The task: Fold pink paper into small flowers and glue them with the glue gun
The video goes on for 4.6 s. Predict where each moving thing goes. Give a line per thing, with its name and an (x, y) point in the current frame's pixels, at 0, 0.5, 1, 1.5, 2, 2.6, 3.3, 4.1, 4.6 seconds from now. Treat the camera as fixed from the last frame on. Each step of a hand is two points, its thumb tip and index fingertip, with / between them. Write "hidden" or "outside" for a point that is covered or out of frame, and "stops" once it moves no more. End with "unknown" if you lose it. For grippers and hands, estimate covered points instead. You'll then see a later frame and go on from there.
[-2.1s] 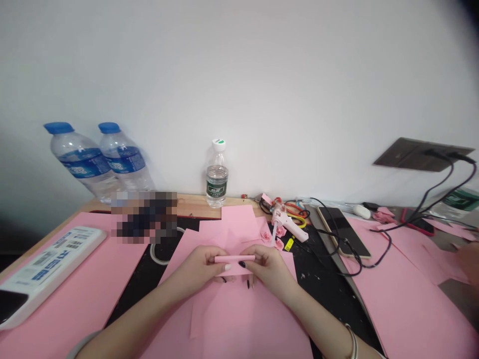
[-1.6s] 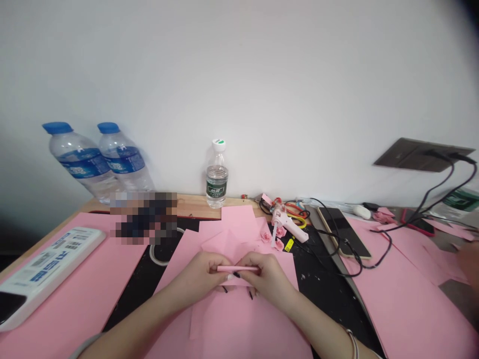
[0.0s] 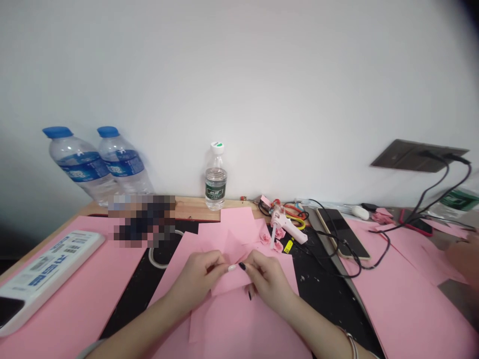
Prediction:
small pink paper square: (232, 276) (234, 264) (232, 258) (234, 258) (246, 267) (235, 269) (235, 269) (235, 266) (235, 264)
left hand: (231, 264)/(215, 276) (225, 252)/(211, 270) (223, 247)/(215, 265) (224, 248)/(219, 265) (233, 265)/(236, 276) (235, 264)/(232, 278) (232, 262)/(239, 261) (235, 262)/(237, 257) (231, 262)/(237, 257)
right hand: (242, 263)/(246, 275) (251, 248)/(250, 260) (253, 248)/(248, 263) (250, 252)/(245, 261) (239, 267)/(240, 281) (239, 262)/(240, 269) (243, 258)/(239, 261) (239, 261)/(238, 254) (241, 260)/(239, 255)

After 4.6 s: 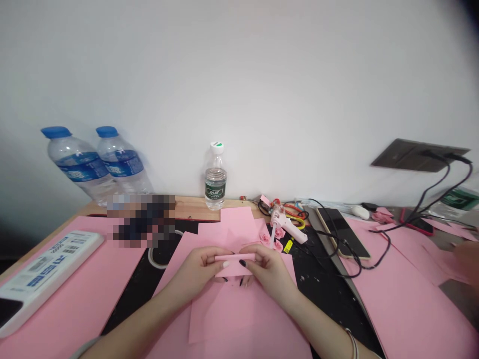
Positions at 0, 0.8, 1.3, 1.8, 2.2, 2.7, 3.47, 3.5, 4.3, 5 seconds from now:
small pink paper square: (235, 264) (235, 263) (235, 263) (235, 262) (236, 263) (236, 263) (234, 265) (234, 265) (235, 265) (237, 274)
left hand: (231, 262)/(237, 257) (232, 262)/(237, 255) (231, 264)/(236, 255) (232, 264)/(237, 254) (230, 266)/(237, 256) (231, 266)/(238, 258) (233, 265)/(237, 263) (234, 265)/(237, 264) (234, 265)/(234, 271) (227, 278)/(228, 284)
right hand: (241, 261)/(239, 255) (242, 261)/(239, 255) (241, 260)/(239, 254) (241, 260)/(240, 254) (242, 261)/(239, 254) (241, 260)/(240, 255) (242, 262)/(239, 258) (242, 262)/(239, 258) (242, 262)/(239, 258) (240, 272)/(235, 272)

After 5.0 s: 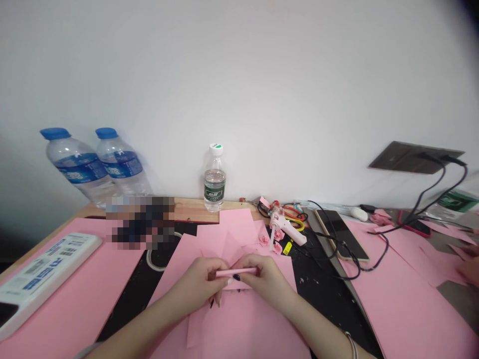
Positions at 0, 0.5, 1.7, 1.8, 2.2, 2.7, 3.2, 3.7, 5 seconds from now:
small pink paper square: (236, 276) (237, 288) (230, 280) (230, 280) (233, 272) (235, 269) (236, 264) (235, 260) (234, 257)
left hand: (226, 281)/(227, 287) (227, 290)/(224, 293) (230, 267)/(230, 278) (229, 266)/(221, 279) (225, 260)/(209, 274) (227, 266)/(225, 256) (234, 272)/(238, 254) (224, 249)/(227, 264) (220, 248)/(226, 245)
right hand: (239, 274)/(234, 275) (235, 277)/(244, 286) (235, 270)/(242, 281) (236, 269)/(242, 281) (241, 260)/(246, 274) (245, 254)/(242, 253) (242, 259)/(241, 245) (245, 253)/(238, 245) (250, 252)/(245, 247)

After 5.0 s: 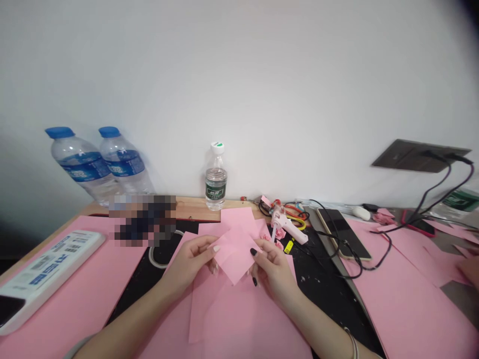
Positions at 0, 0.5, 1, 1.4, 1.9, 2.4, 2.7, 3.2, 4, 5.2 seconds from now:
small pink paper square: (235, 255) (235, 258) (237, 246) (238, 250) (237, 254) (239, 267) (239, 270) (238, 281) (243, 252) (237, 271)
left hand: (221, 246)/(227, 243) (217, 249)/(223, 246) (225, 248)/(224, 251) (226, 260)/(223, 273) (239, 269)/(239, 277) (236, 283)/(247, 272) (240, 288)/(231, 293) (244, 296)/(237, 296) (240, 268)/(237, 268) (232, 265)/(232, 293)
right hand: (251, 250)/(246, 245) (253, 254)/(246, 250) (252, 247)/(253, 257) (251, 247)/(255, 261) (249, 251)/(247, 268) (249, 259)/(252, 284) (246, 263)/(254, 288) (240, 274)/(242, 295) (255, 249)/(255, 276) (244, 271)/(244, 294)

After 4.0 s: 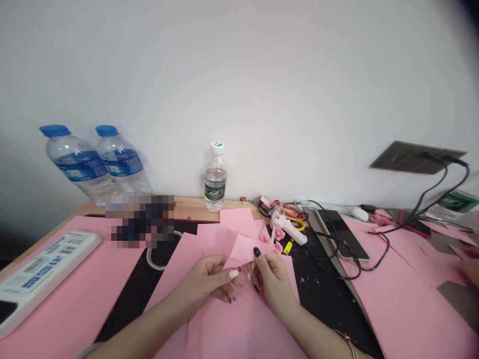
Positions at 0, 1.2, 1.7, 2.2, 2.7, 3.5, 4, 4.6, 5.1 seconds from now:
small pink paper square: (242, 253) (236, 273) (238, 268) (239, 264) (238, 264) (240, 263) (230, 251) (233, 254) (230, 256)
left hand: (240, 269)/(236, 269) (232, 267)/(231, 295) (236, 264)/(239, 284) (238, 264)/(241, 279) (237, 264)/(240, 275) (238, 256)/(234, 262) (232, 253)/(223, 243) (231, 250)/(232, 240) (229, 250)/(229, 248)
right hand: (254, 250)/(254, 277) (243, 272)/(244, 296) (244, 272)/(239, 286) (244, 267)/(238, 280) (243, 269)/(239, 283) (239, 273)/(236, 285) (241, 262)/(241, 274) (243, 259)/(243, 276) (243, 262)/(244, 280)

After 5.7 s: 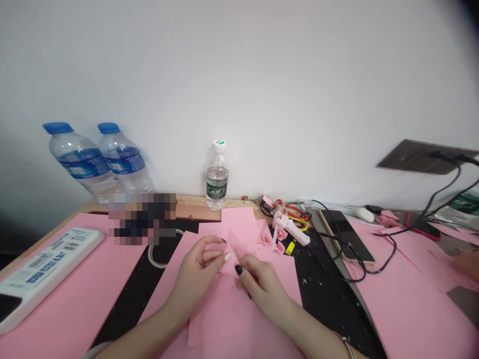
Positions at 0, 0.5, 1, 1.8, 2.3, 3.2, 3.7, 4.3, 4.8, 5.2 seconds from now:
small pink paper square: (231, 263) (236, 263) (240, 266) (240, 275) (239, 267) (235, 270) stops
left hand: (229, 253)/(223, 243) (235, 256)/(234, 268) (237, 271)/(238, 283) (243, 269)/(244, 282) (233, 263)/(233, 281) (232, 262)/(232, 282) (231, 278)/(232, 292) (235, 277)/(233, 294) (234, 279)/(231, 295) (232, 276)/(227, 295)
right hand: (239, 268)/(242, 285) (241, 262)/(247, 282) (238, 264)/(245, 281) (243, 259)/(246, 265) (238, 273)/(242, 277) (238, 266)/(241, 279) (240, 273)/(240, 282) (237, 275)/(240, 280) stops

